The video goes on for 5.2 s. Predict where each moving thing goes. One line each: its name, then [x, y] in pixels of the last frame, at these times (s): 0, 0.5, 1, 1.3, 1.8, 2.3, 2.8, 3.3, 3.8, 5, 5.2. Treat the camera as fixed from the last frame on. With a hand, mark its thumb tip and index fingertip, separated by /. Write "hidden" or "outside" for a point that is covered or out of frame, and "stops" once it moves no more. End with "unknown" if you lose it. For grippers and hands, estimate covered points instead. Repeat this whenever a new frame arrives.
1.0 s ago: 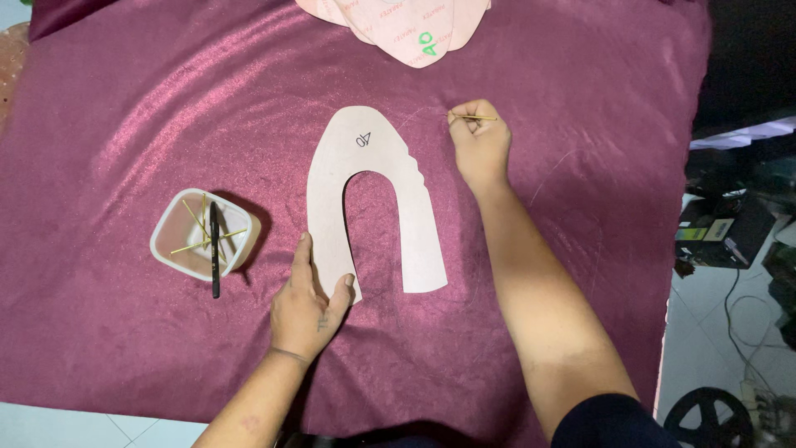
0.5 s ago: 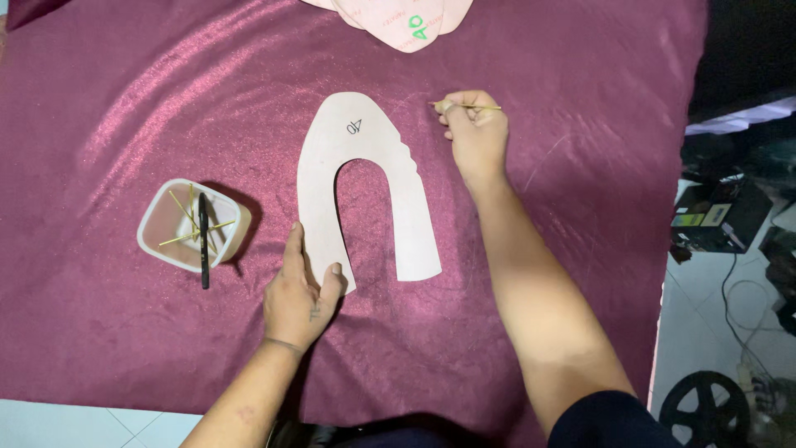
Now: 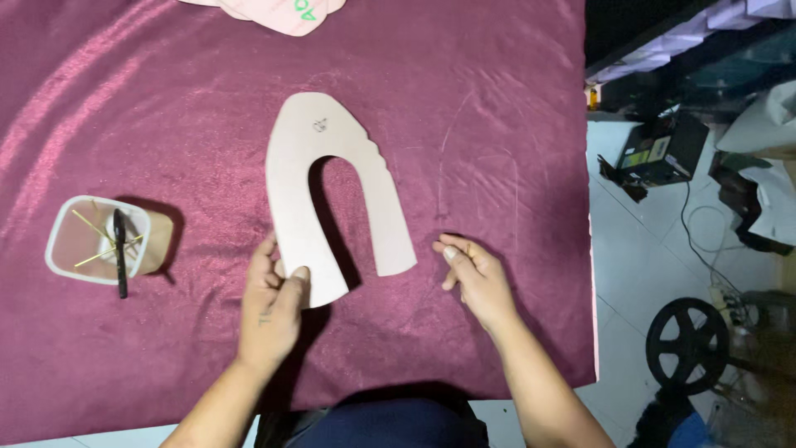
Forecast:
pale U-shaped shoe pattern template: [325, 146] [492, 159] [427, 180] [422, 176] [422, 169] [478, 175] stops
thin gold marking pen refill: hidden hidden hidden hidden [468, 300] [538, 317] [445, 380] [293, 436] [344, 413] [329, 340] [276, 323]
left hand: [303, 272]/[288, 229] [464, 257]/[448, 217] [343, 308]/[331, 269] [245, 356]/[233, 317] [58, 398]/[36, 363] [252, 445]/[240, 403] outside/[246, 413] outside/[145, 415] outside/[121, 411] [96, 411]/[73, 371] [60, 400]/[40, 359]
right hand: [451, 250]/[444, 237] [553, 263]/[549, 254] [484, 300]/[483, 281] [462, 300]/[471, 279] [448, 298]/[459, 284] [516, 308]/[522, 304] [433, 379]/[432, 362] [291, 445]/[285, 418] [334, 413]/[336, 399] [325, 324]/[308, 320] [267, 328]/[267, 299]

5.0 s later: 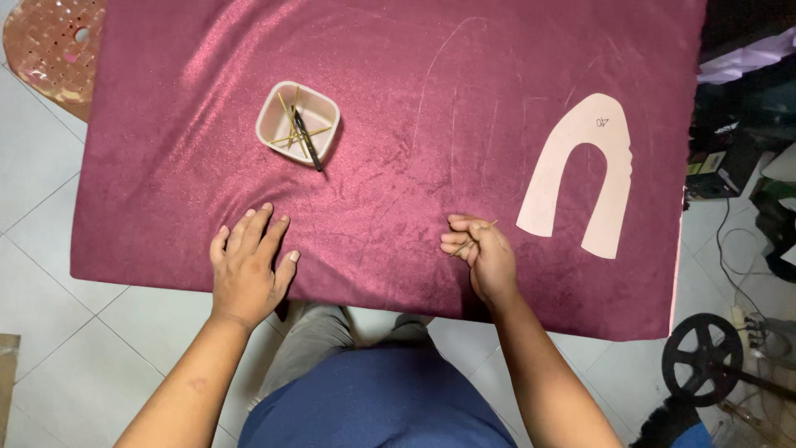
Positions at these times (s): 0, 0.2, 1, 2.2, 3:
thin gold marking pen refill: [475, 239] [441, 214] [447, 198] [442, 203] [566, 275]
left hand: [296, 256]/[284, 219] [269, 240]/[260, 204] [204, 201]/[194, 168] [211, 205]/[201, 170] [233, 216]/[217, 181]
right hand: [476, 225]/[456, 221] [434, 217]/[434, 194] [458, 190]/[439, 192] [430, 198]/[431, 198] [562, 272]/[551, 267]

